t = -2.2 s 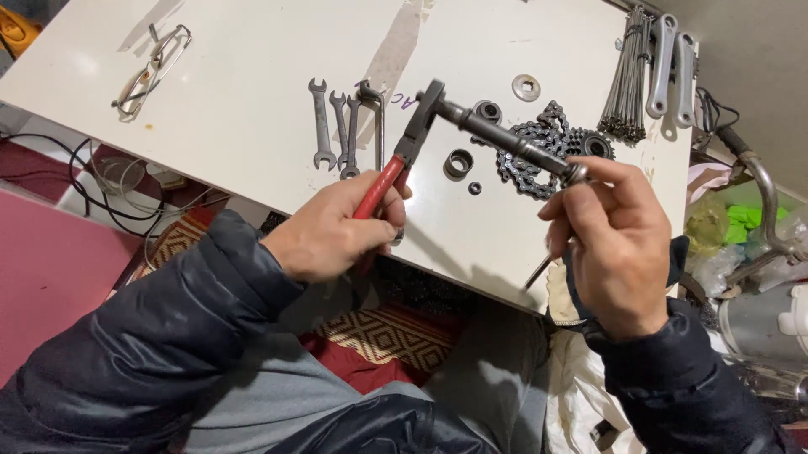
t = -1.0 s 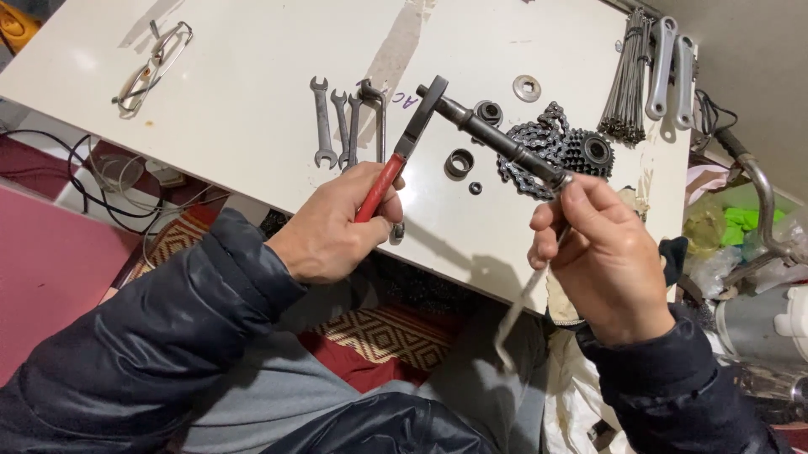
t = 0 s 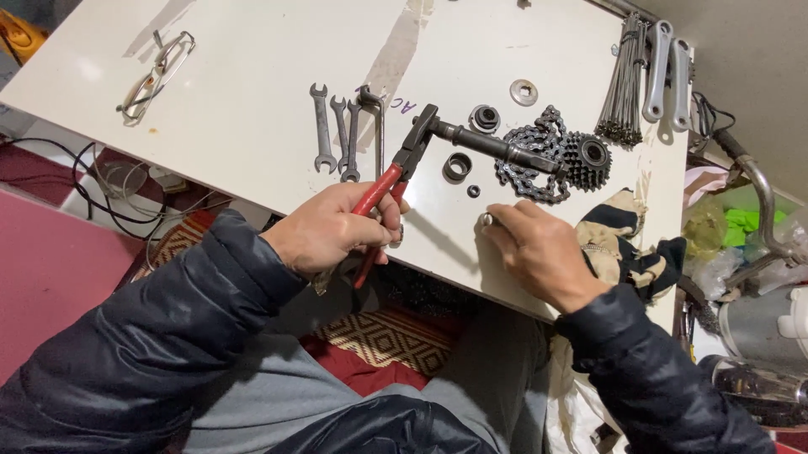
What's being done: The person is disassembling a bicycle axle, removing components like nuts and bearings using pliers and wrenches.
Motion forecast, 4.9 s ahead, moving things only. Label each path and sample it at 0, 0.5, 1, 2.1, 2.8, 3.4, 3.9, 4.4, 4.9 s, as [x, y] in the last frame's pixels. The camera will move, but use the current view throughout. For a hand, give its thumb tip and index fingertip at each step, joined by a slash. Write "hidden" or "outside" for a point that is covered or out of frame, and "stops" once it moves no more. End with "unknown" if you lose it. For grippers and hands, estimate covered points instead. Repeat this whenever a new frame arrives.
red-handled pliers: [396, 174] [397, 175] [403, 179] [241, 63] [255, 68] [246, 93] stops
dark steel axle: [495, 148] [488, 149] [483, 160] [544, 171] [542, 184] [575, 201] [603, 205] [560, 199] [529, 203]
offset ring wrench: [492, 223] [515, 241] [511, 245] [511, 245] [511, 245] [532, 243] [523, 246] [362, 74] [328, 115]
left hand: [382, 236]/[395, 225] [384, 236]/[398, 226] [388, 237]/[397, 234] [246, 94]/[226, 62] [264, 88]/[247, 78] [499, 224]/[496, 216] [497, 220]/[487, 223] [354, 132]/[359, 136] [320, 142]/[315, 151]
right hand: [491, 226]/[487, 211] [490, 229]/[511, 191] [512, 191]/[508, 169] [581, 210]/[573, 197] [575, 226]/[569, 211] [606, 247]/[597, 231] [633, 255]/[622, 241] [593, 248]/[587, 230] [565, 245]/[555, 233]

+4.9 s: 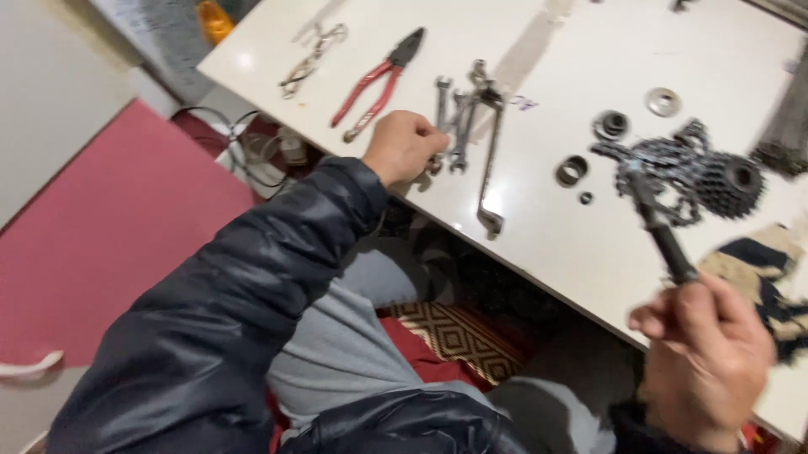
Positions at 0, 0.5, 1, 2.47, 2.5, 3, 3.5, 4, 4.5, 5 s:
dark steel axle: [660, 233] [602, 218] [576, 236] [560, 229] [560, 229] [569, 235] [547, 239] [556, 242] [552, 238] [547, 220]
offset ring wrench: [460, 116] [476, 125] stops
small axle nut: hidden hidden hidden [622, 240] [621, 240] [616, 240] [619, 245] [613, 242] [622, 236] [626, 212]
left hand: [443, 141]/[435, 149] [468, 155]/[456, 145] [576, 248]/[580, 217] [570, 232]/[559, 229] [569, 230]/[558, 230] [562, 236]/[556, 223] [561, 251]/[554, 230] [553, 244]/[547, 238] [548, 245]/[548, 235] [545, 224]/[541, 213]
right hand: [698, 287]/[686, 272] [636, 250]/[623, 239] [597, 250]/[584, 242] [621, 241]/[612, 234] [620, 241]/[611, 233] [614, 242]/[608, 233] [615, 245]/[606, 234] [608, 246]/[601, 231] [613, 239]/[610, 222] [610, 218]/[615, 205]

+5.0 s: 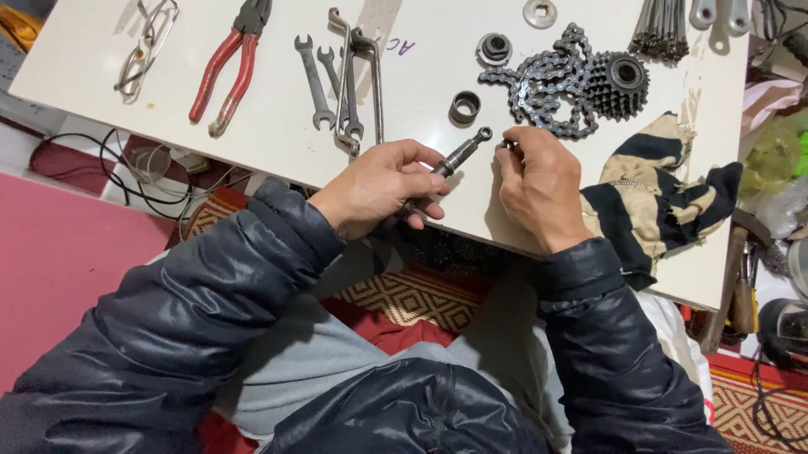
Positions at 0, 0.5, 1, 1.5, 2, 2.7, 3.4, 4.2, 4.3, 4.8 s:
dark steel axle: [442, 172] [427, 174] [423, 179] [421, 183] [422, 187] [417, 186] [420, 190] stops
small axle nut: [509, 144] [495, 134] [481, 124] stops
bicycle chain: [549, 86] [549, 86] [546, 72] [556, 71] [554, 87] [562, 116] [562, 116] [580, 104] [609, 102] outside
freewheel sprocket cluster: [617, 84] [617, 84] [617, 84] [617, 84] [617, 84] [621, 87] [687, 91] stops
left hand: [438, 177]/[437, 164] [437, 176]/[426, 150] [436, 180]/[423, 152] [429, 183]/[423, 158] [429, 187]/[425, 161] [422, 186]/[419, 162] [426, 188]/[424, 164] [427, 195]/[423, 170] [426, 194]/[422, 169] [426, 194]/[432, 172]
right hand: [505, 150]/[506, 135] [482, 139]/[485, 132] [503, 90]/[517, 72] [513, 99]/[536, 104] [520, 121]/[547, 123] [610, 88]/[657, 70] [596, 146]/[647, 103] [584, 131]/[601, 102] [604, 119]/[628, 88] outside

